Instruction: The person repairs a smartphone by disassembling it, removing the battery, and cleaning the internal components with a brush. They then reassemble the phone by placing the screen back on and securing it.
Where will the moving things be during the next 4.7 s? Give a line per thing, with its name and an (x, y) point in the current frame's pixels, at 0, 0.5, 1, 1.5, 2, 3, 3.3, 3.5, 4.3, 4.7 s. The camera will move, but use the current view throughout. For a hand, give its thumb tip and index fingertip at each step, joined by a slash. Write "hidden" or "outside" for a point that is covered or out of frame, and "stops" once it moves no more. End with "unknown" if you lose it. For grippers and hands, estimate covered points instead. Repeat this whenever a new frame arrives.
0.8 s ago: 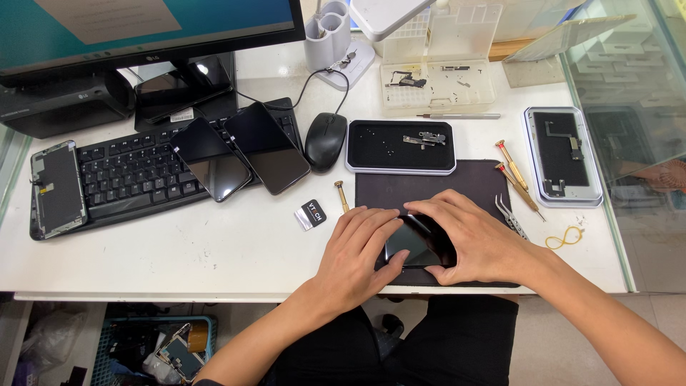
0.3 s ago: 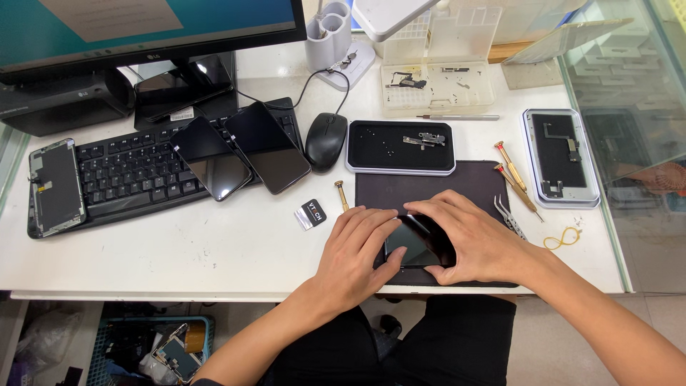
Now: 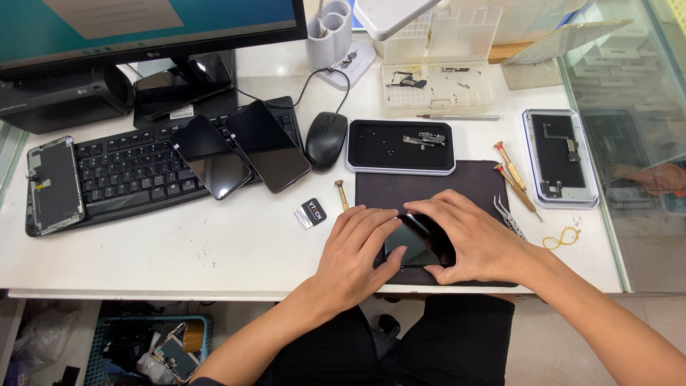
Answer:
black iPhone with Apple boot logo: (416, 241) (415, 240) (415, 241) (415, 241) (417, 241) (432, 248) stops
small gold screwdriver with metal cap: (343, 197) (343, 197) (343, 197) (343, 197) (343, 197) (343, 197) (336, 199) (357, 199) (459, 196) (515, 195)
curved metal tweezers: (509, 218) (509, 218) (509, 218) (509, 218) (509, 218) (509, 218) (509, 218) (510, 229) (547, 207) (527, 205)
left hand: (400, 250)/(397, 220) (401, 249)/(397, 221) (401, 251)/(396, 221) (401, 252)/(396, 222) (401, 252)/(396, 225) (384, 213)/(357, 207) (345, 207)/(325, 218) (368, 212)/(347, 222) (531, 180)/(504, 192) (522, 314)/(506, 217)
right hand: (432, 277)/(406, 205) (433, 275)/(406, 205) (432, 275)/(409, 206) (433, 277)/(409, 208) (430, 277)/(402, 207) outside/(427, 337) (523, 273)/(529, 258) (520, 246)/(528, 237) (545, 204)/(545, 197) (574, 316)/(546, 202)

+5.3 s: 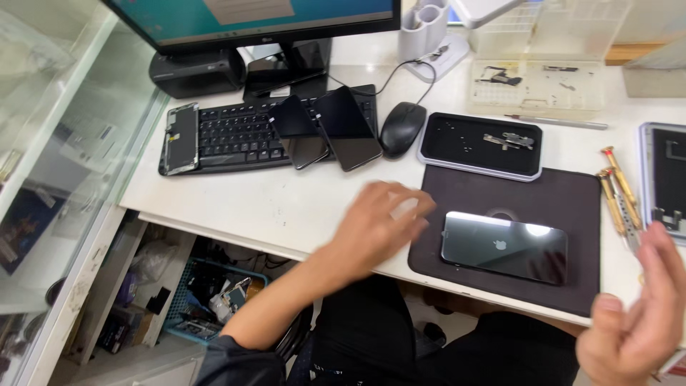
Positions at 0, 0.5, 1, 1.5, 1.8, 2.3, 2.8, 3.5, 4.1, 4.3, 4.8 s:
black iPhone with Apple boot logo: (504, 248) (504, 248) (504, 248) (504, 248) (504, 248) (504, 248) (504, 248) (500, 250) (245, 155) (223, 128) (222, 135)
left hand: (422, 228)/(429, 205) (345, 177)/(335, 157) (373, 217)/(374, 193) (319, 165)/(310, 150) (315, 156)/(298, 125) (286, 155)/(275, 132) (320, 175)/(284, 83) (364, 305)/(372, 259) (348, 334)/(353, 297) (340, 329)/(344, 291) (309, 266)/(299, 215)
right hand: (603, 286)/(653, 239) (580, 272)/(612, 250) (545, 276)/(584, 240) (460, 226)/(469, 186) (354, 159)/(355, 128) (363, 133)/(361, 113) (342, 172)/(362, 99) (508, 286)/(503, 209) (269, 187)/(287, 128) (236, 157)/(258, 118) (252, 149)/(278, 95)

